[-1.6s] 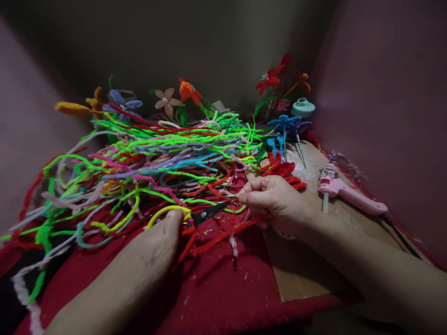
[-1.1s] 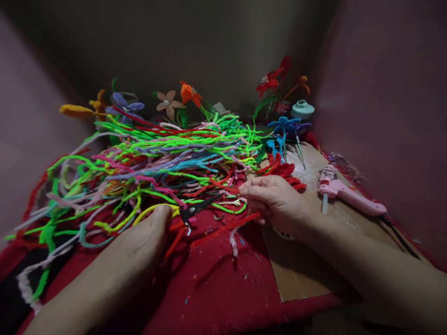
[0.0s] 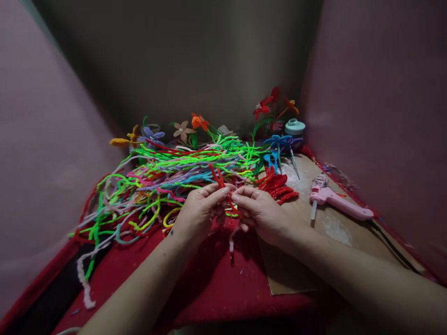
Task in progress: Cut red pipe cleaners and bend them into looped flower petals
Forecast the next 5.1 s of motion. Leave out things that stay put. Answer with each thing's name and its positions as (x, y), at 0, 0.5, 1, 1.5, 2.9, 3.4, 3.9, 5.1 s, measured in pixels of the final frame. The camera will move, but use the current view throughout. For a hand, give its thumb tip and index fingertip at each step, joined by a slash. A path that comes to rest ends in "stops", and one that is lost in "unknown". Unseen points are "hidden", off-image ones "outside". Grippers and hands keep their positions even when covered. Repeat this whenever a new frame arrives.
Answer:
red pipe cleaner: (225, 191) (223, 188) (224, 162) (208, 173) (212, 183) (216, 187) (219, 188) (227, 200)
left hand: (232, 190)/(234, 191) (228, 180)/(225, 185) (228, 148)/(224, 154) (210, 161)/(207, 170) (220, 188)/(214, 193) (223, 187)/(216, 192) (226, 189)/(217, 195) (218, 205)/(218, 207)
right hand: (231, 195)/(235, 199) (231, 200)/(226, 203) (234, 173)/(225, 183) (217, 185)/(211, 188) (217, 200)/(218, 205) (220, 198)/(221, 202) (221, 199)/(223, 202) (218, 206)/(224, 215)

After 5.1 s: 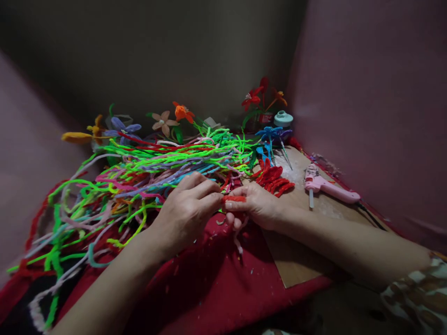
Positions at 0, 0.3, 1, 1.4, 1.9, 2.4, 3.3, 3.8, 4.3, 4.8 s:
red pipe cleaner: (230, 198) (219, 193) (211, 202) (221, 183) (221, 184) (226, 207) (224, 201) (222, 209) (222, 200) (222, 197)
left hand: (222, 205)/(221, 207) (221, 209)/(217, 219) (222, 203)/(226, 204) (229, 199)/(221, 211) (219, 193)/(220, 196) (223, 199)/(218, 211) (221, 193)/(222, 200) (224, 196)/(219, 204) (225, 195)/(226, 199) (224, 187)/(223, 194)
right hand: (222, 206)/(229, 215) (228, 209)/(227, 216) (227, 201)/(228, 207) (229, 204)/(228, 212) (223, 200)/(226, 209) (228, 197)/(225, 202) (223, 208)/(225, 218) stops

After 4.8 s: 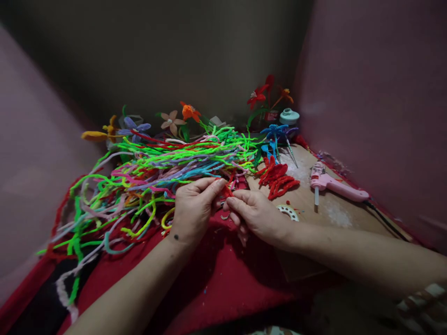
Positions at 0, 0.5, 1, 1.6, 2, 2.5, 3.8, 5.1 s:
red pipe cleaner: (226, 192) (227, 199) (230, 204) (239, 187) (237, 190) (234, 191) (231, 191) (235, 188)
left hand: (228, 182)/(227, 189) (225, 180)/(224, 190) (233, 188)/(232, 192) (232, 201)/(243, 198) (230, 206)/(240, 203) (233, 203)/(237, 203) (231, 211)/(233, 213) (239, 200)/(232, 188)
right hand: (225, 200)/(228, 212) (225, 194)/(223, 206) (227, 203)/(237, 210) (235, 186)/(234, 187) (233, 187)/(239, 191) (235, 200)/(237, 200) (236, 209)/(237, 204) (232, 191)/(234, 193)

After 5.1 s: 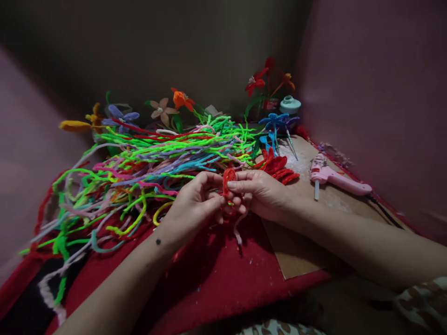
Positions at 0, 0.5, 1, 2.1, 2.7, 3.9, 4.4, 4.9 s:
left hand: (233, 196)/(226, 183) (238, 203)/(230, 205) (233, 199)/(230, 193) (229, 190)/(228, 198) (220, 184)/(220, 193) (230, 191)/(228, 198) (229, 188)/(228, 190) (228, 189)/(226, 189)
right hand: (226, 186)/(228, 188) (229, 185)/(233, 189) (226, 184)/(229, 185) (228, 195)/(228, 201) (226, 197)/(230, 200) (230, 180)/(233, 182) (227, 179)/(230, 192) (228, 183)/(237, 194)

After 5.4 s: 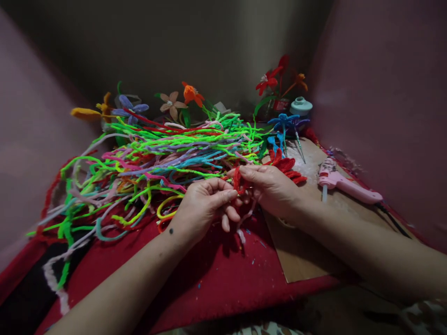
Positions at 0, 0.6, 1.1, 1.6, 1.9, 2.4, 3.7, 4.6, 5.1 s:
red pipe cleaner: (238, 181) (240, 187) (240, 187) (237, 180) (237, 178) (235, 183) (228, 199) (228, 194) (228, 198)
left hand: (240, 190)/(237, 198) (237, 197)/(235, 199) (241, 200)/(234, 205) (237, 193)/(232, 201) (239, 198)/(240, 198) (237, 206)/(233, 209) (235, 194)/(234, 194) (238, 195)/(238, 195) (235, 195)/(232, 201)
right hand: (238, 170)/(237, 182) (240, 171)/(241, 187) (238, 178)/(241, 185) (236, 178)/(234, 190) (233, 185)/(234, 197) (231, 190)/(229, 198) (223, 208)/(226, 213) (227, 207)/(233, 210) (225, 207)/(228, 214)

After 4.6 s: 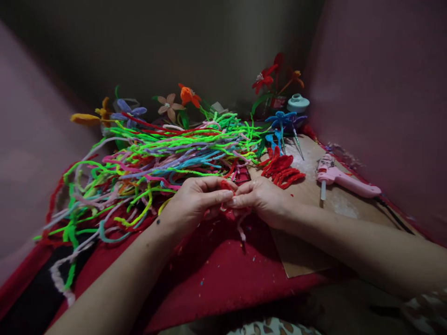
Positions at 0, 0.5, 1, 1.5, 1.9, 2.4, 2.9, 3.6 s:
red pipe cleaner: (227, 193) (227, 196) (226, 199) (234, 182) (235, 181) (238, 173) (239, 175) (228, 188)
left hand: (236, 193)/(237, 193) (234, 194)/(231, 199) (229, 185)/(227, 191) (235, 193)/(230, 198) (232, 197)/(226, 208) (236, 185)/(239, 188) (245, 198)/(237, 209) (229, 183)/(226, 188)
right hand: (226, 205)/(232, 208) (224, 205)/(227, 212) (225, 207)/(226, 211) (230, 186)/(231, 192) (228, 189)/(242, 198) (236, 175)/(242, 184) (232, 183)/(242, 193) (225, 197)/(229, 202)

